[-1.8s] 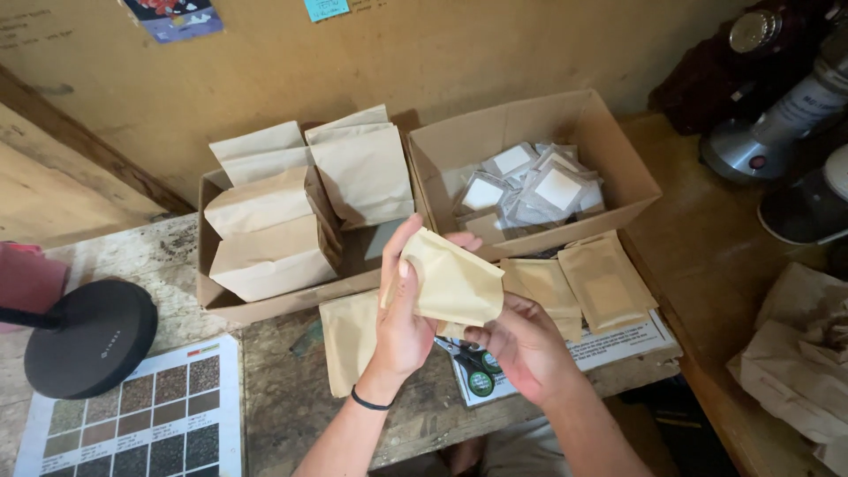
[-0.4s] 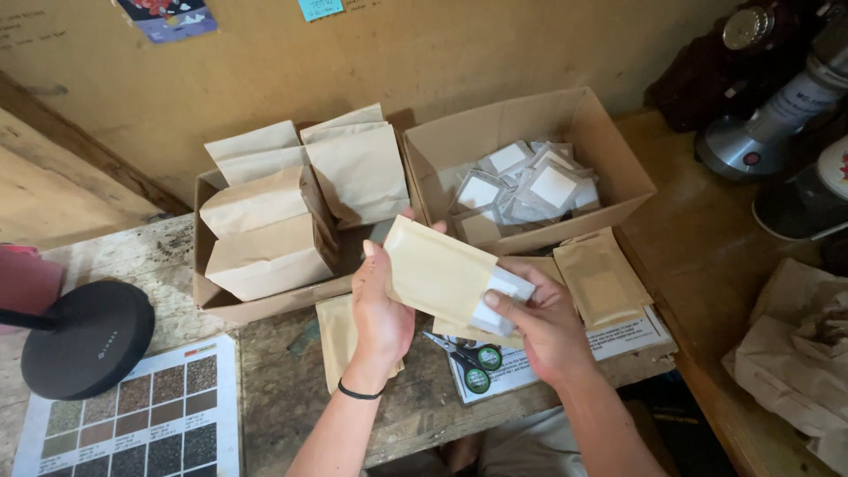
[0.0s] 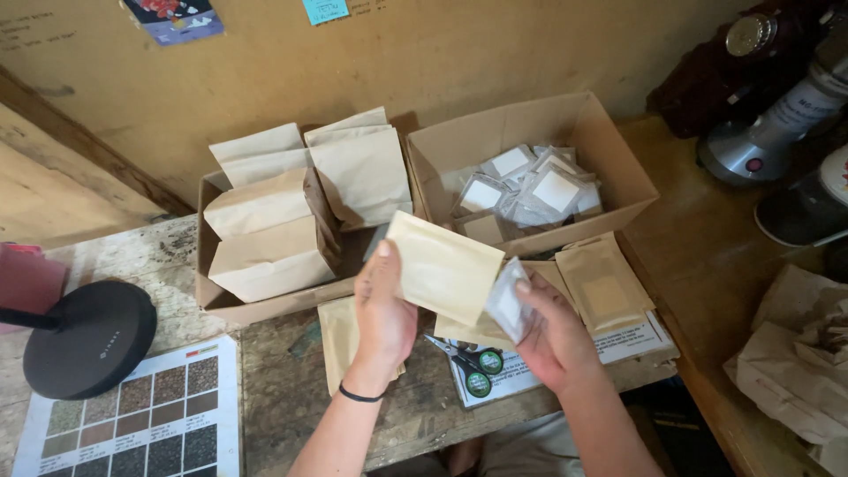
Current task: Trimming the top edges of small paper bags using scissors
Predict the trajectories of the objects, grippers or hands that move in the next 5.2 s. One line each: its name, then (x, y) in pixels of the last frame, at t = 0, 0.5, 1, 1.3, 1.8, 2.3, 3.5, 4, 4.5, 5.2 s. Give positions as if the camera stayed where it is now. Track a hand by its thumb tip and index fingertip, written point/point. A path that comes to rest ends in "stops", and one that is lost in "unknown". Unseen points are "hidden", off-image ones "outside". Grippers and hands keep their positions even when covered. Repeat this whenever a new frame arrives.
small kraft paper pouch: (444, 268) (454, 293) (496, 319) (492, 312) (491, 310) (493, 309) (467, 297) (471, 291) (438, 299) (364, 339)
white filter sachet: (511, 299) (530, 286) (521, 273) (518, 285) (526, 274) hidden hidden hidden hidden hidden
left hand: (380, 244)/(408, 224) (426, 262)/(436, 263) (486, 293)/(497, 305) (482, 284)/(488, 306) (486, 278)/(505, 277) (485, 286)/(499, 285) (448, 264)/(452, 258) (438, 266)/(449, 248) (423, 292)/(417, 262) (323, 339)/(308, 342)
right hand: (516, 280)/(509, 272) (532, 271)/(536, 267) (530, 271)/(526, 266) (520, 274)/(513, 266) (517, 280)/(528, 248) (518, 277)/(513, 268) (476, 285)/(489, 297) (484, 281)/(491, 295) (447, 293)/(455, 306) (363, 343)/(369, 327)

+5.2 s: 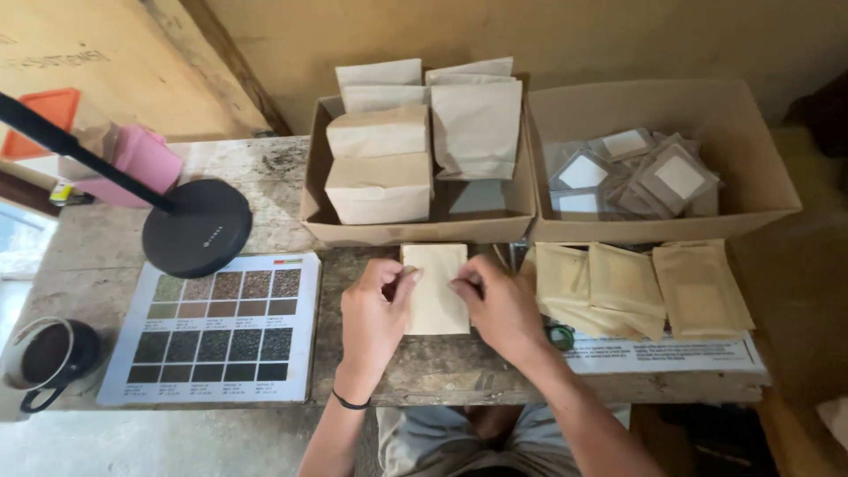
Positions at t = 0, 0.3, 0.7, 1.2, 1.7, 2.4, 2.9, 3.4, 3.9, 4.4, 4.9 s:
small kraft paper pouch: (701, 289) (701, 289) (701, 289) (691, 279) (718, 284) (605, 288) (605, 288) (587, 266) (578, 260) (576, 239) (562, 206)
green and black scissors: (558, 337) (558, 337) (558, 337) (558, 337) (558, 337) (558, 337) (558, 337) (558, 337) (558, 337) (544, 327) (571, 329)
left hand: (415, 273)/(400, 272) (424, 277)/(418, 261) (485, 271)/(488, 254) (681, 301)/(700, 285) (686, 283)/(699, 251) (604, 253)/(601, 268) (608, 252)/(617, 241) (590, 260)/(581, 211) (592, 251)/(581, 239) (579, 226)/(571, 218) (557, 199)/(558, 183)
right hand: (449, 286)/(458, 273) (460, 284)/(456, 275) (665, 270)/(650, 251) (673, 291)/(738, 260) (743, 285)/(752, 284) (667, 257)/(663, 270) (692, 260)/(667, 263) (721, 247)/(666, 233) (627, 265)/(630, 260) (558, 349)/(568, 335) (595, 359)/(588, 345)

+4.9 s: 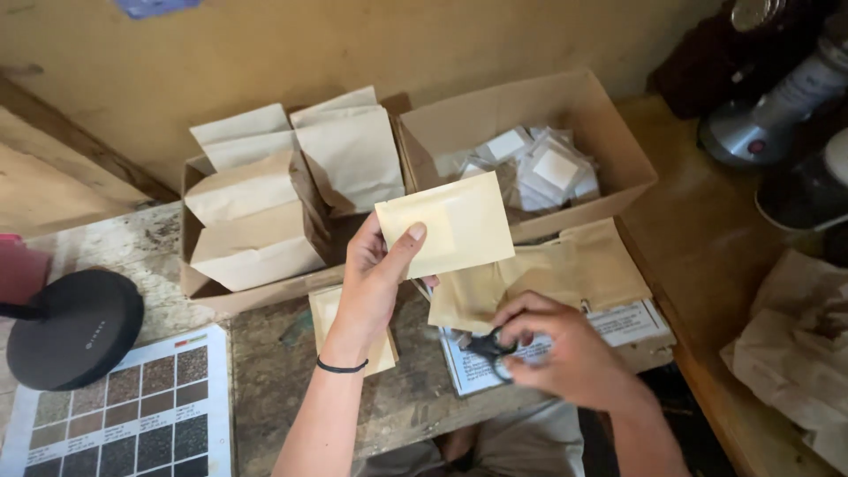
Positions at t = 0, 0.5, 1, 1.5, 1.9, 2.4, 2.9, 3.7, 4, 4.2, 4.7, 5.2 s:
green and black scissors: (482, 344) (535, 292) (512, 303) (512, 298) (512, 298) (511, 298) (512, 299) (512, 297) stops
right hand: (508, 370)/(500, 357) (513, 318)/(511, 302) (488, 341)/(487, 310) (493, 337)/(492, 313) (496, 334)/(495, 317) (495, 335)/(490, 313) (496, 332)/(492, 314) (491, 332)/(498, 325) (488, 330)/(498, 327) stops

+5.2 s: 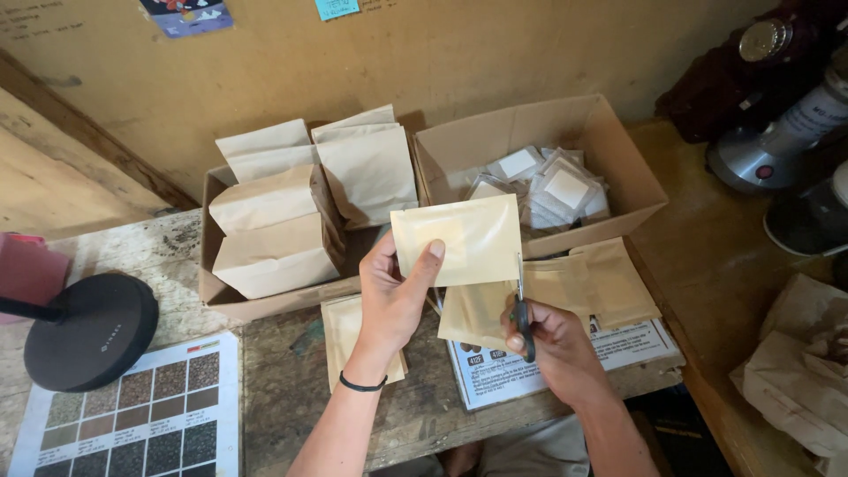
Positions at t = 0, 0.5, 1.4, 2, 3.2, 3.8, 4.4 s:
small kraft paper pouch: (456, 242) (459, 244) (462, 246) (465, 248) (472, 254) stops
green and black scissors: (522, 307) (524, 305) (524, 302) (526, 300) (532, 292) (534, 290) (537, 287)
left hand: (436, 247)/(440, 233) (440, 248)/(444, 237) (443, 252)/(444, 238) (445, 251)/(449, 241) (452, 255)/(456, 239) stops
right hand: (502, 339)/(510, 342) (502, 336)/(508, 335) (503, 336)/(508, 331) (506, 333)/(507, 327) (512, 327)/(518, 331) (512, 319)/(518, 324) (512, 316)/(522, 325)

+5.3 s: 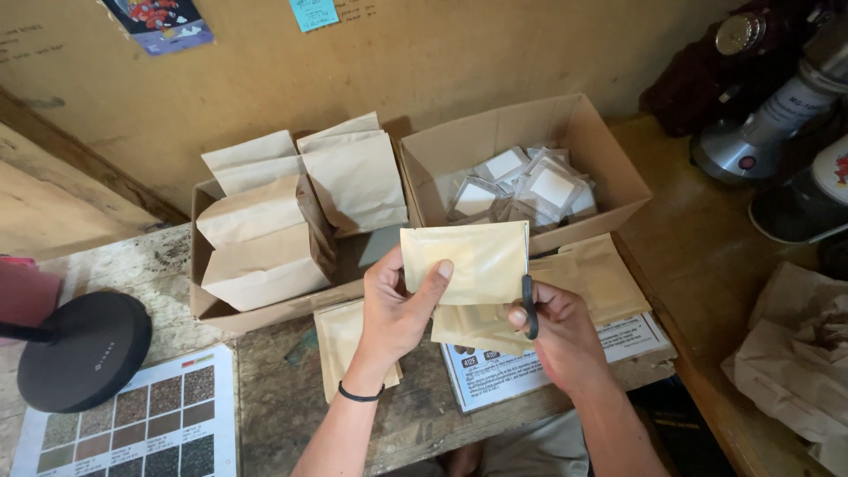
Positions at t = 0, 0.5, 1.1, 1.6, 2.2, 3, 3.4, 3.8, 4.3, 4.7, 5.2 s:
small kraft paper pouch: (465, 264) (467, 266) (461, 261) (434, 239) (451, 260) (443, 250) (438, 246) (440, 253) (436, 253) (449, 262) (457, 261)
green and black scissors: (527, 282) (530, 280) (535, 276) (472, 349) (546, 290) (545, 273) (518, 298) (526, 297) (534, 324) (531, 314) (537, 308)
left hand: (445, 266)/(451, 249) (450, 268)/(455, 253) (451, 255)/(446, 258) (412, 249)/(412, 224) (427, 260)/(435, 230) (434, 250)/(426, 227) (424, 257)/(423, 226) (429, 263)/(427, 230) (425, 259)/(419, 228) (440, 266)/(432, 233) (445, 269)/(439, 234)
right hand: (504, 313)/(506, 312) (506, 314)/(499, 298) (506, 306)/(516, 314) (490, 363)/(496, 349) (520, 310)/(538, 256) (516, 294)/(531, 247) (495, 332)/(512, 314) (501, 334)/(509, 319) (547, 361)/(534, 365) (553, 342)/(533, 360) (558, 336)/(535, 353)

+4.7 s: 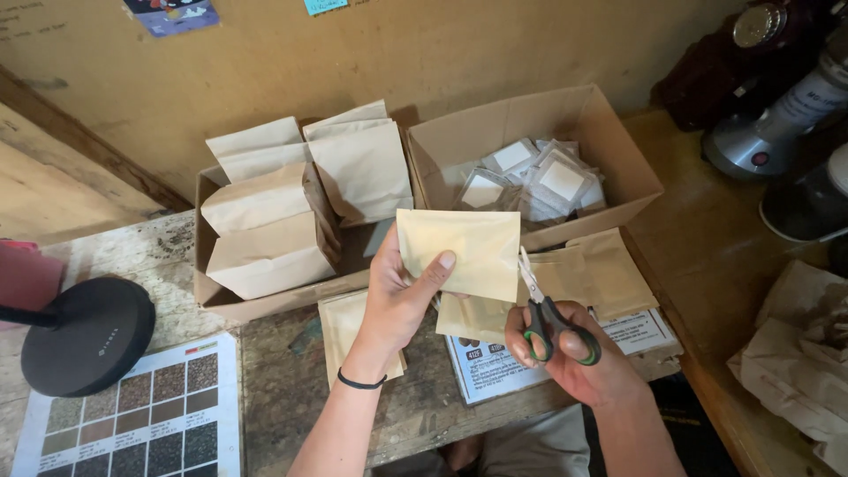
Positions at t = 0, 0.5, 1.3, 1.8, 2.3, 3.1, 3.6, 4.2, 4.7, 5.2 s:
small kraft paper pouch: (458, 253) (467, 253) (447, 234) (437, 234) stops
green and black scissors: (542, 307) (548, 301) (549, 298) (516, 311) stops
left hand: (449, 257)/(441, 223) (455, 260)/(449, 225) (436, 249)/(425, 213) (430, 246)/(416, 218) (438, 246)/(424, 219) stops
right hand: (565, 336)/(542, 354) (571, 331)/(545, 347) (561, 332)/(537, 342) (504, 344)/(513, 336) (501, 345)/(524, 335) (502, 343)/(521, 334) (502, 340)/(519, 334) (504, 343)/(518, 332) (500, 339)/(508, 331) (499, 339)/(521, 333)

